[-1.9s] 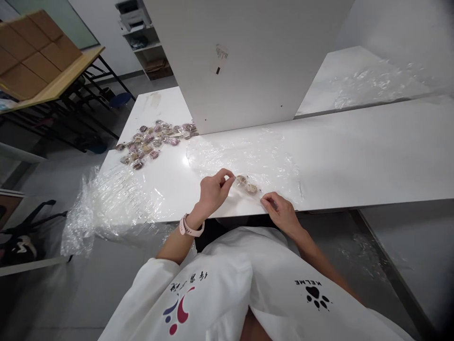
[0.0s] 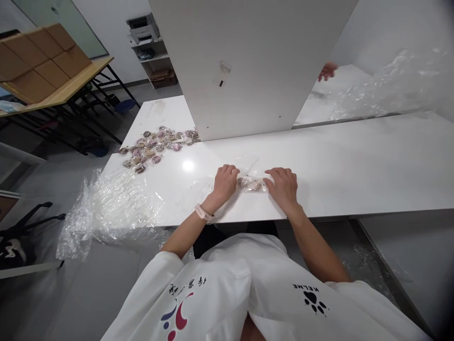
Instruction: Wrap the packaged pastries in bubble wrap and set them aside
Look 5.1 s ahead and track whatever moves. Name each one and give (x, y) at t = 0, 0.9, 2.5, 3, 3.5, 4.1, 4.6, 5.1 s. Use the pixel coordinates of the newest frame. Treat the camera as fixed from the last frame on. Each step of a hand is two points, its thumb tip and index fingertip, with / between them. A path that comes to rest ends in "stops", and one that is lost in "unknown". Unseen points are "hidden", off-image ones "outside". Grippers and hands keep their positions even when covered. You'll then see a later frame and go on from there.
clear bubble wrap sheet: (248, 180) (239, 172) (332, 134) (306, 117) (301, 122) stops
clear bubble wrap sheet: hidden hidden hidden hidden hidden (256, 194) (244, 187) (248, 183)
pair of packaged golden pastries: (251, 184) (249, 174) (328, 133) hidden hidden hidden hidden hidden
left hand: (233, 177)/(239, 175) (236, 175)/(234, 165) (224, 197)/(221, 190) (224, 196)/(224, 190) (223, 196)/(224, 190) (235, 194)/(239, 185) (197, 174)/(194, 169) (176, 168)/(177, 164)
right hand: (265, 178)/(264, 174) (257, 172)/(257, 177) (342, 126)/(341, 128) (304, 113)/(308, 113) (344, 131)/(343, 129) (217, 246)/(205, 245) (271, 183)/(269, 174) (283, 187)/(288, 183)

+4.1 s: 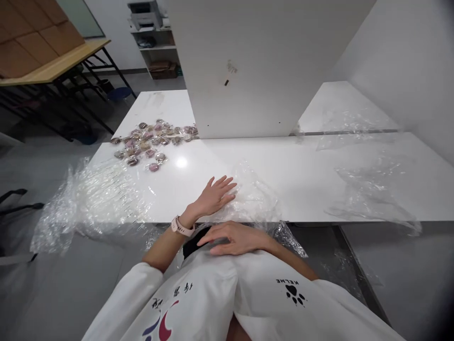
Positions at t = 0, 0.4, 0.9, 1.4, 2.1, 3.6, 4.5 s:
clear bubble wrap sheet: (252, 197) (239, 189) (244, 186) (243, 184) (247, 184) (247, 186) (265, 192)
pair of packaged purple pastries: (157, 162) (157, 162) (163, 164) (181, 163) (192, 171) (219, 176) (224, 181)
left hand: (231, 195)/(235, 187) (193, 172)/(191, 167) (171, 165)/(173, 161) (181, 169)/(182, 158) (195, 176)/(195, 166) (226, 178)/(221, 173) (235, 189)/(230, 184)
right hand: (211, 247)/(199, 245) (266, 187)/(264, 178) (277, 192)/(281, 188) (258, 188)/(254, 180) (243, 206)/(240, 198) (282, 167)/(284, 171) (324, 182)/(326, 172)

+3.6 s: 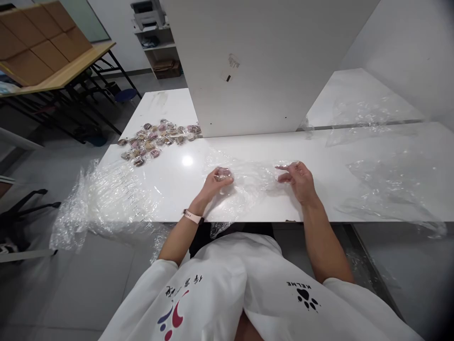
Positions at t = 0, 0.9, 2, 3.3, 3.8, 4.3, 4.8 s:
clear bubble wrap sheet: (252, 185) (271, 191) (255, 187) (255, 186) (248, 188) (243, 187) (242, 186)
pair of packaged purple pastries: (223, 175) (228, 180) (235, 200) (237, 196) (238, 198) (236, 194) (236, 187)
left hand: (229, 177)/(225, 172) (239, 188)/(234, 183) (216, 232)/(221, 209) (228, 196)/(232, 189) (231, 192)/(226, 191) (223, 195)/(226, 192) (226, 193)/(230, 188)
right hand: (289, 165)/(291, 169) (336, 180)/(338, 169) (252, 227)/(245, 214) (250, 192)/(248, 192) (247, 193)/(251, 199) (249, 196)/(246, 193) (244, 194)/(242, 184)

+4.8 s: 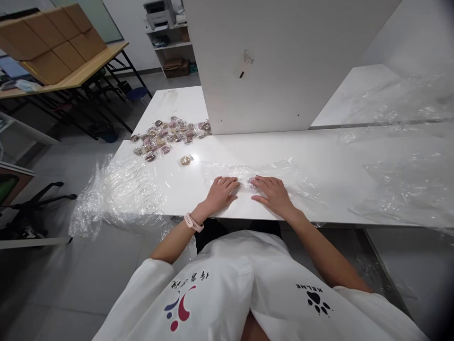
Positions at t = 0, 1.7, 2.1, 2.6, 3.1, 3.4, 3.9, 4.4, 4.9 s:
clear bubble wrap sheet: (252, 182) (260, 199) (258, 199) (267, 187) (332, 111) (321, 120) stops
clear bubble wrap sheet: (408, 188) (408, 188) (408, 188) (408, 188) (408, 188) (408, 188) (391, 186) (262, 180) (239, 178)
pair of packaged purple pastries: (245, 184) (259, 198) (257, 202) (267, 189) (331, 112) (321, 120) stops
packaged golden pastry: (186, 160) (186, 160) (186, 160) (186, 160) (186, 160) (186, 160) (190, 156) (193, 153) (179, 155)
left hand: (235, 189)/(239, 184) (256, 189)/(256, 195) (251, 199)/(248, 200) (248, 193)/(247, 190) (227, 192)/(229, 187) (226, 193)/(228, 187) (201, 145)/(186, 134) (200, 156)/(200, 153) (184, 153)/(187, 147)
right hand: (254, 190)/(251, 181) (265, 180)/(259, 186) (251, 212)/(247, 196) (266, 198)/(265, 187) (337, 109)/(338, 113) (312, 128)/(338, 120) (345, 195)/(363, 180) (255, 213)/(245, 204) (277, 180)/(286, 168)

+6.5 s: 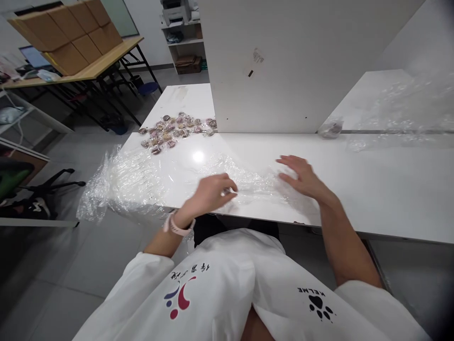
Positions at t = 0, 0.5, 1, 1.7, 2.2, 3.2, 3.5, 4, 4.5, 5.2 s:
clear bubble wrap sheet: (255, 180) (260, 173) (264, 177) (267, 177) (275, 171) (270, 179) (270, 179) (268, 181) stops
packaged golden pastry: (227, 191) (235, 197) (247, 175) (240, 183) (247, 186) (263, 194) (268, 189) (268, 186) (264, 188) (260, 184)
packaged dark pastry: hidden hidden hidden hidden hidden (248, 188) (252, 186) (255, 181) stops
packaged purple pastry: hidden hidden hidden hidden (258, 197) (275, 205) hidden hidden hidden hidden
left hand: (232, 191)/(233, 192) (242, 202)/(240, 204) (257, 196)/(258, 179) (211, 182)/(203, 170) (261, 185)/(266, 176) (246, 186)/(246, 186) (248, 177)/(250, 174) (246, 177)/(248, 179) (245, 187)/(260, 182) (252, 170)/(251, 169)
right hand: (279, 178)/(276, 168) (307, 136)/(319, 122) (273, 188)/(269, 182) (242, 187)/(244, 173) (259, 194)/(254, 187) (276, 195)/(277, 195) (282, 190)/(280, 186) (281, 189)/(276, 190) (266, 198)/(266, 185) (267, 193)/(263, 184)

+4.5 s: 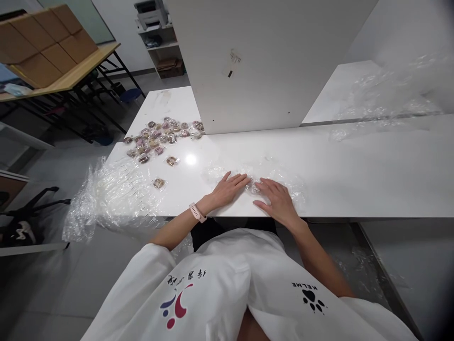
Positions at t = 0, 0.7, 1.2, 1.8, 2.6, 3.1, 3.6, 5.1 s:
clear bubble wrap sheet: (257, 182) (259, 181) (278, 182) (255, 170) (255, 178) (268, 159) hidden (304, 117)
packaged golden pastry: (255, 186) (251, 183) (262, 189) (259, 184) (255, 178) (268, 161) hidden hidden
packaged brown pastry: (172, 161) (172, 161) (172, 161) (172, 161) (172, 161) (172, 161) (172, 161) (198, 161)
left hand: (237, 188)/(251, 181) (242, 170)/(241, 169) (256, 195)/(263, 181) (253, 197)/(255, 192) (249, 175)/(248, 171) (240, 171)/(238, 166) (234, 187)/(233, 172) (201, 168)/(199, 160)
right hand: (258, 196)/(257, 183) (259, 190)/(254, 182) (304, 202)/(304, 196) (244, 180)/(241, 180) (261, 175)/(263, 170) (275, 166)/(274, 166) unknown

